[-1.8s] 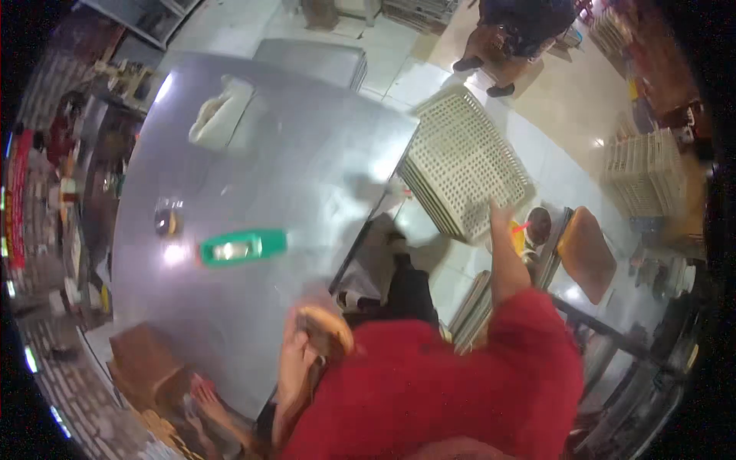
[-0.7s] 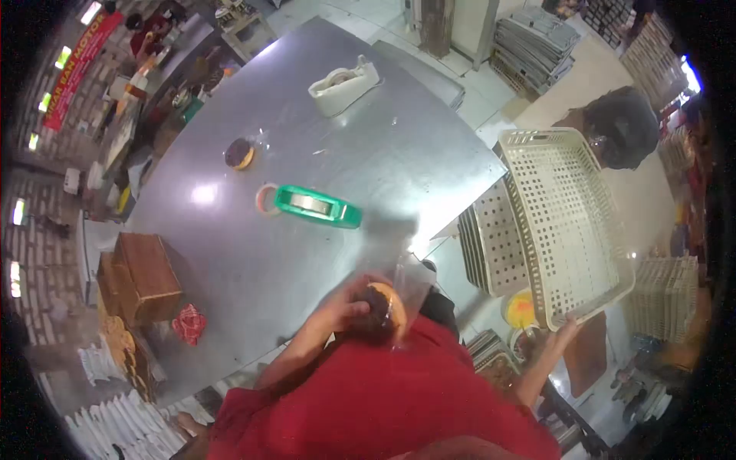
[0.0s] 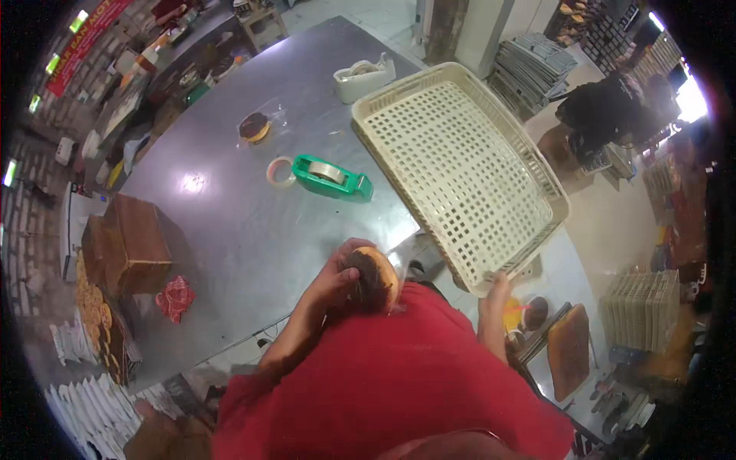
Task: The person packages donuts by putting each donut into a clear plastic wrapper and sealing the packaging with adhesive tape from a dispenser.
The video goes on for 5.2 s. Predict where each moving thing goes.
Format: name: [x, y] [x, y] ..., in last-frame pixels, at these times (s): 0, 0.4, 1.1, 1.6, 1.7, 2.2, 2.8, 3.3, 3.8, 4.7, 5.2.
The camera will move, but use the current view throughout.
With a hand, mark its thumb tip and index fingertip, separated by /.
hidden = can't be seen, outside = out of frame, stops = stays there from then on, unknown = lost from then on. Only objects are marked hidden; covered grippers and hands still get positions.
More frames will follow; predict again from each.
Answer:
cream perforated plastic tray: [462, 175] [437, 152] [421, 146] stops
chocolate donut in clear wrapper: [370, 279] [351, 286] [278, 277] [277, 285] [281, 286] [296, 255] [291, 269] [285, 273] [293, 279] [316, 277] [385, 109]
green tape dispenser: [332, 179] [332, 179] [332, 179] [332, 179] [332, 179] [332, 179] [337, 184] [327, 190] [318, 195] [311, 188] [311, 188]
left hand: [355, 272]/[371, 246] [327, 286]/[340, 259] [222, 269]/[224, 260] [238, 278]/[235, 274] [252, 287]/[250, 281] [272, 257]/[271, 254] [268, 283]/[270, 279] [262, 282]/[261, 281] [270, 287]/[269, 286] [283, 261]/[289, 251] [260, 222]/[261, 213]
right hand: [495, 273]/[515, 257] [487, 245]/[506, 230] [255, 301]/[252, 253] [239, 291]/[240, 283] [244, 283]/[244, 274] [286, 263]/[290, 252] [349, 203]/[370, 184] [332, 219]/[351, 201] [343, 207]/[354, 212] [303, 242]/[288, 249] [392, 92]/[393, 91]

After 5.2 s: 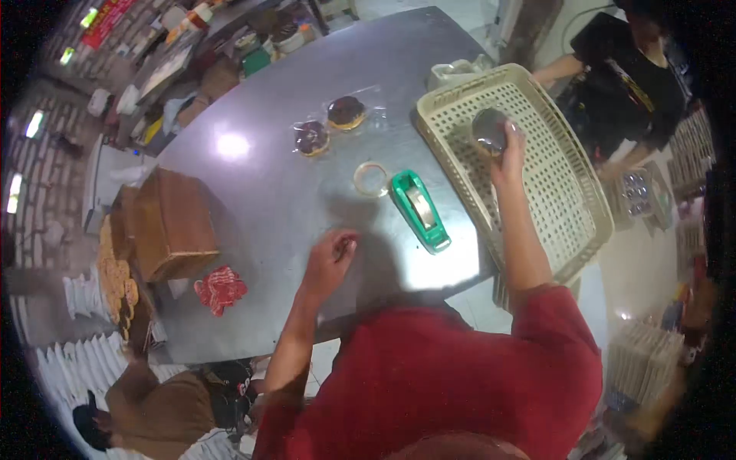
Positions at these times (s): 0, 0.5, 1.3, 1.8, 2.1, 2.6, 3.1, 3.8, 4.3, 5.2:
chocolate donut in clear wrapper: [490, 132] [455, 123] stops
chocolate donut in clear wrapper: [311, 138] [309, 135] [376, 290] [369, 281] [368, 290] [358, 295] [385, 300] [369, 283] [374, 287] [385, 291]
green tape dispenser: [419, 210] [419, 210] [419, 210] [419, 210] [419, 210] [419, 210] [419, 210] [419, 210] [404, 210] [396, 195]
left hand: [351, 242]/[353, 232] [319, 158]/[319, 145] [339, 256]/[332, 239] [319, 293]/[329, 285] [309, 303]/[317, 299] [328, 299]/[318, 304] [363, 320]/[361, 313] [368, 305]/[366, 299] [368, 300]/[366, 297] [375, 299]/[372, 293]
right hand: [510, 124]/[505, 119] [460, 220]/[462, 204] [400, 312]/[371, 250] [387, 287]/[387, 246] [387, 273]/[385, 274] [373, 302]/[380, 295] [366, 305]/[365, 300] [425, 257]/[431, 227] [421, 238]/[431, 199] [434, 239]/[442, 244]

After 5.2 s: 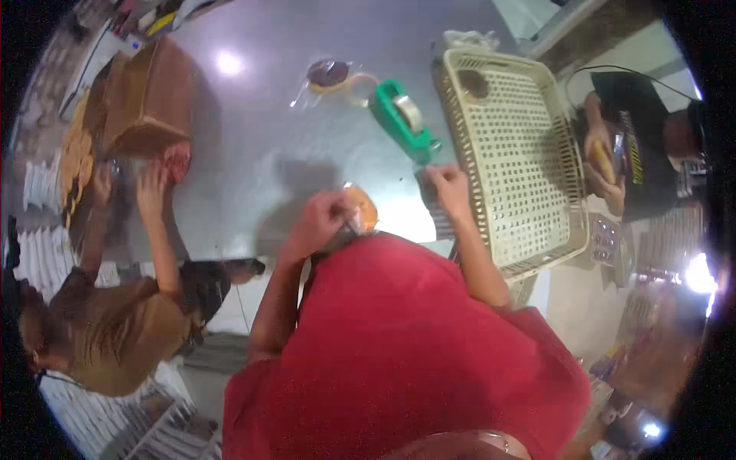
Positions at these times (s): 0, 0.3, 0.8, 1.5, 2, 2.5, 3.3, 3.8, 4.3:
chocolate donut in clear wrapper: [359, 210] [363, 215] [431, 170] [484, 120] stops
chocolate donut in clear wrapper: [329, 76] [329, 76] [329, 76] [330, 73] [379, 158] [375, 167] [339, 181] [376, 197] [361, 222]
left hand: [348, 212]/[346, 205] [350, 207]/[352, 196] [371, 143]/[364, 114] [320, 74]/[313, 75] [321, 122]/[327, 112] [334, 156]/[334, 150] [309, 167]/[319, 159] [359, 193]/[355, 187] [349, 216]/[351, 212]
right hand: [427, 169]/[432, 179] [365, 202]/[372, 203] [487, 162]/[456, 144] [505, 134]/[506, 133] [380, 180]/[366, 143] [381, 167]/[391, 129] [362, 170]/[373, 167] [372, 176]/[372, 168] [643, 40]/outside

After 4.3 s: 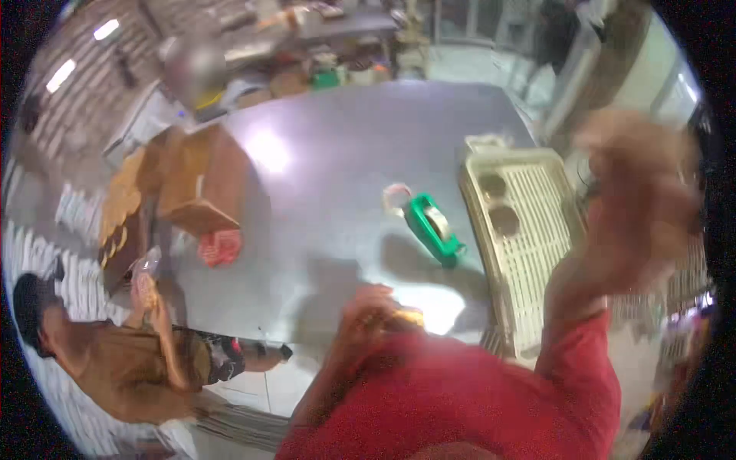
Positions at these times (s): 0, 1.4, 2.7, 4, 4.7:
chocolate donut in clear wrapper: [401, 319] [398, 331] [400, 314] [454, 294] [516, 257]
left hand: [393, 314]/[395, 311] [397, 327]/[397, 321] [392, 310]/[392, 305] [460, 299]/[472, 278] [386, 292]/[387, 280]
right hand: [576, 193]/[562, 153] [446, 234]/[449, 240] [412, 303]/[418, 305] [463, 283]/[435, 281] [540, 265]/[554, 262]

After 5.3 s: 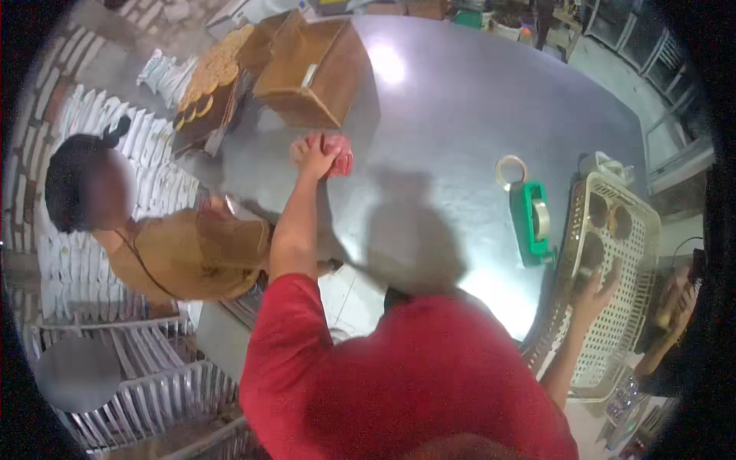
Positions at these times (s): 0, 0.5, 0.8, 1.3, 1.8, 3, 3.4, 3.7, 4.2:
red and white cloth: [325, 154] [401, 227] [297, 200] [395, 220] [444, 214] [459, 247] [459, 247] [458, 250] [459, 267]
left hand: [337, 145]/[321, 131] [399, 241]/[403, 225] [301, 218]/[303, 210] [389, 232]/[394, 222] [448, 231]/[453, 225] [263, 443]/[283, 392] [269, 446]/[305, 410] outside/[360, 435] [410, 251]/[415, 234]
right hand: [601, 270]/[618, 261] [562, 242]/[574, 224] [563, 254]/[573, 237] [511, 262]/[516, 248] [483, 281]/[489, 258] [457, 261]/[465, 241] [452, 261]/[460, 243] [452, 264]/[457, 246] [462, 272]/[471, 261]

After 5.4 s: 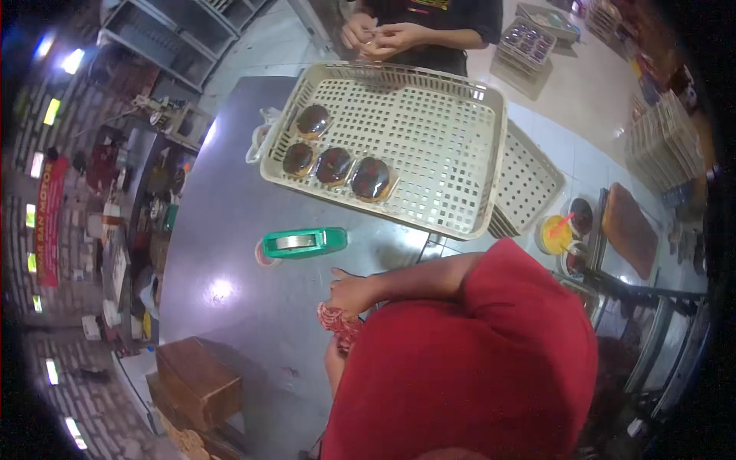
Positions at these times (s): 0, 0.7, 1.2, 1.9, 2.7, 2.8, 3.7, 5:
red and white cloth: [342, 323] [333, 313] [332, 314] [317, 291] [335, 298] [346, 301] [395, 289] [267, 347]
left hand: [348, 341]/[344, 336] [350, 377]/[325, 371] [347, 370]/[320, 361] [334, 329]/[321, 323] [365, 330]/[355, 319] [368, 335]/[358, 325] [317, 379]/[315, 377] [293, 373]/[296, 369]
right hand: [347, 319]/[337, 309] [343, 313]/[329, 303] [332, 313]/[320, 302] [326, 295]/[319, 292] [359, 309]/[340, 306] [369, 310]/[350, 307] [403, 292]/[396, 287] [293, 353]/[279, 346]

